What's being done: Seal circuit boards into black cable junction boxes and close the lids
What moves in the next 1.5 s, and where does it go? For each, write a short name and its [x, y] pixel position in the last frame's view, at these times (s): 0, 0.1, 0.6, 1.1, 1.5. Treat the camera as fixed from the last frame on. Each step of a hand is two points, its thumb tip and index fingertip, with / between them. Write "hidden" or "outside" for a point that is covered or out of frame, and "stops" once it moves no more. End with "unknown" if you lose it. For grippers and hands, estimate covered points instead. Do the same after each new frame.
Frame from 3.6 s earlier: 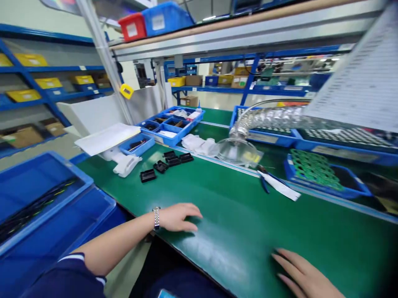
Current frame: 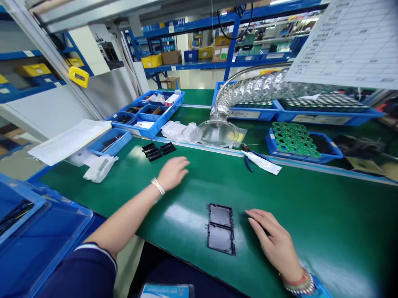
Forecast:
black junction box: [154, 155] [157, 156] [170, 165] [176, 166] [218, 186]
black junction box: [149, 149] [151, 150] [167, 156] [174, 156] [220, 171]
black junction box: [167, 149] [167, 149] [167, 149] [170, 148] [218, 157]
left hand: [186, 173]/[188, 166] [166, 155]/[167, 151] [164, 160]/[163, 160] [173, 161]/[172, 160] [214, 178]/[213, 176]
right hand: [254, 223]/[246, 216] [253, 219]/[247, 213] [249, 218]/[243, 212] stops

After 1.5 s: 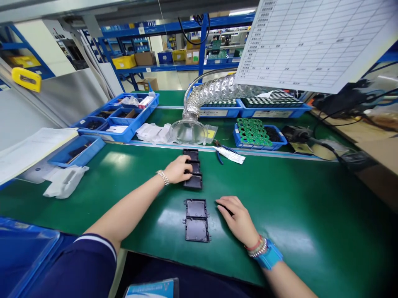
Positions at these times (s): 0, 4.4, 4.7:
black junction box: [193, 182] [194, 193] [194, 193]
black junction box: [193, 168] [193, 178] [193, 178]
black junction box: [191, 156] [192, 166] [192, 166]

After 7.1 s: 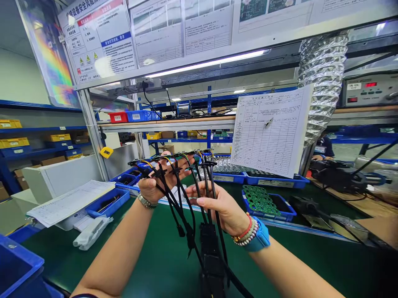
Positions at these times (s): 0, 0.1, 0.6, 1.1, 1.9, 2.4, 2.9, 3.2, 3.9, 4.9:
round circuit board with cables: hidden hidden [211, 146] [202, 146] [223, 174] [218, 252] [218, 250] [218, 255] [218, 233] [209, 226]
round circuit board with cables: hidden hidden [199, 148] [188, 149] [222, 187] [218, 265] stops
round circuit board with cables: hidden hidden [187, 152] [174, 152] [217, 204] [216, 272] [212, 266] stops
round circuit board with cables: hidden hidden [172, 156] [154, 158] [217, 225] outside [210, 297] stops
round circuit board with cables: hidden hidden [155, 161] [131, 165] [216, 252] outside outside stops
left hand: [157, 182]/[175, 160] [158, 181]/[178, 158] [166, 194]/[177, 160] [191, 166]/[215, 170] [169, 207]/[179, 201] [161, 292]/[171, 264] [198, 262]/[197, 268] [197, 263]/[197, 268] [192, 224]/[192, 224] [190, 245]/[191, 242]
right hand: [197, 201]/[195, 190] [196, 204]/[194, 190] [194, 175]/[207, 182] [190, 173]/[196, 182] [258, 215]/[274, 230] outside [215, 251]/[218, 248] [215, 258]/[216, 249] [246, 240]/[246, 243] [233, 255]/[229, 251]

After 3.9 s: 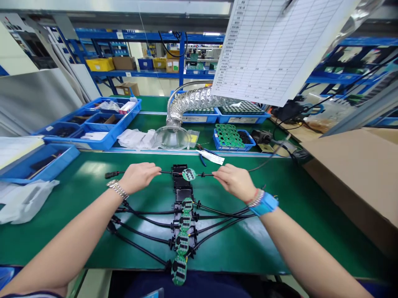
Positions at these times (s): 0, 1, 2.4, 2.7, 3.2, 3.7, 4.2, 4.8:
round circuit board with cables: [189, 175] [180, 168] stops
round circuit board with cables: [187, 205] [187, 205] [179, 180] [183, 177] [179, 179] stops
round circuit board with cables: [185, 222] [185, 222] [185, 222] [185, 222] [185, 222] [182, 223] [183, 224] [185, 192]
left hand: [160, 173]/[161, 172] [160, 190]/[161, 186] [152, 181]/[150, 183] [157, 180]/[156, 182] [154, 180]/[153, 182] [166, 232]/[168, 228] [162, 224]/[164, 223] [163, 194]/[163, 193]
right hand: [215, 175]/[213, 177] [201, 187]/[198, 184] [215, 179]/[212, 181] [219, 176]/[216, 177] [214, 180]/[210, 181] [184, 234]/[186, 219] [191, 240]/[190, 217] [204, 194]/[204, 197]

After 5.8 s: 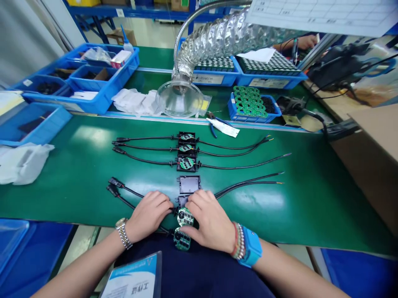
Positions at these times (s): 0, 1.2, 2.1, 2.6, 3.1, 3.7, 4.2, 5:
round circuit board with cables: [185, 218] [188, 179] stops
round circuit board with cables: [182, 239] [182, 239] [196, 198] [188, 199] stops
white sealant tube: [224, 127] [224, 127] [224, 127] [224, 127] [223, 126] [254, 116] [209, 110] [188, 117]
left hand: [170, 210]/[172, 209] [166, 180]/[167, 178] [165, 197]/[163, 198] [155, 179]/[157, 173] [166, 140]/[170, 138] [169, 141]/[170, 139] [166, 139]/[168, 138] [166, 140]/[166, 142]
right hand: [181, 230]/[187, 213] [213, 178]/[211, 181] [228, 196]/[225, 199] [232, 169]/[229, 161] [226, 132]/[227, 127] [255, 108]/[250, 115] [208, 108]/[205, 121] [189, 117]/[198, 128]

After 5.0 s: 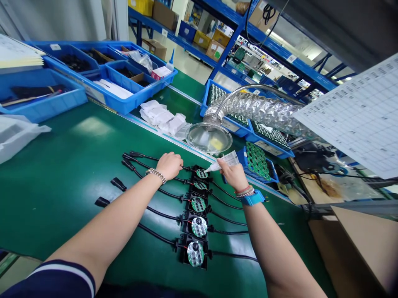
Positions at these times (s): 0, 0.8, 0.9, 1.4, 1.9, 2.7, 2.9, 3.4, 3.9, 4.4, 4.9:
white sealant tube: [223, 162] [222, 166] [222, 166] [220, 162] [216, 161] [220, 168] [245, 171] [238, 178] [224, 175] [225, 180] [227, 179]
left hand: [181, 168]/[180, 169] [181, 168]/[180, 168] [181, 168]/[180, 168] [181, 168]/[180, 169] [181, 167]/[180, 169] [181, 167]/[180, 168] [181, 168]/[182, 167] [182, 184]/[182, 184] stops
right hand: [218, 159]/[221, 172] [217, 163]/[219, 174] [217, 164]/[219, 174] [216, 159]/[216, 168] [211, 158]/[213, 167] [214, 166]/[218, 174] [241, 164]/[233, 171] [228, 173]/[226, 179] [215, 174]/[218, 184] [216, 179]/[214, 185] [217, 177]/[217, 184]

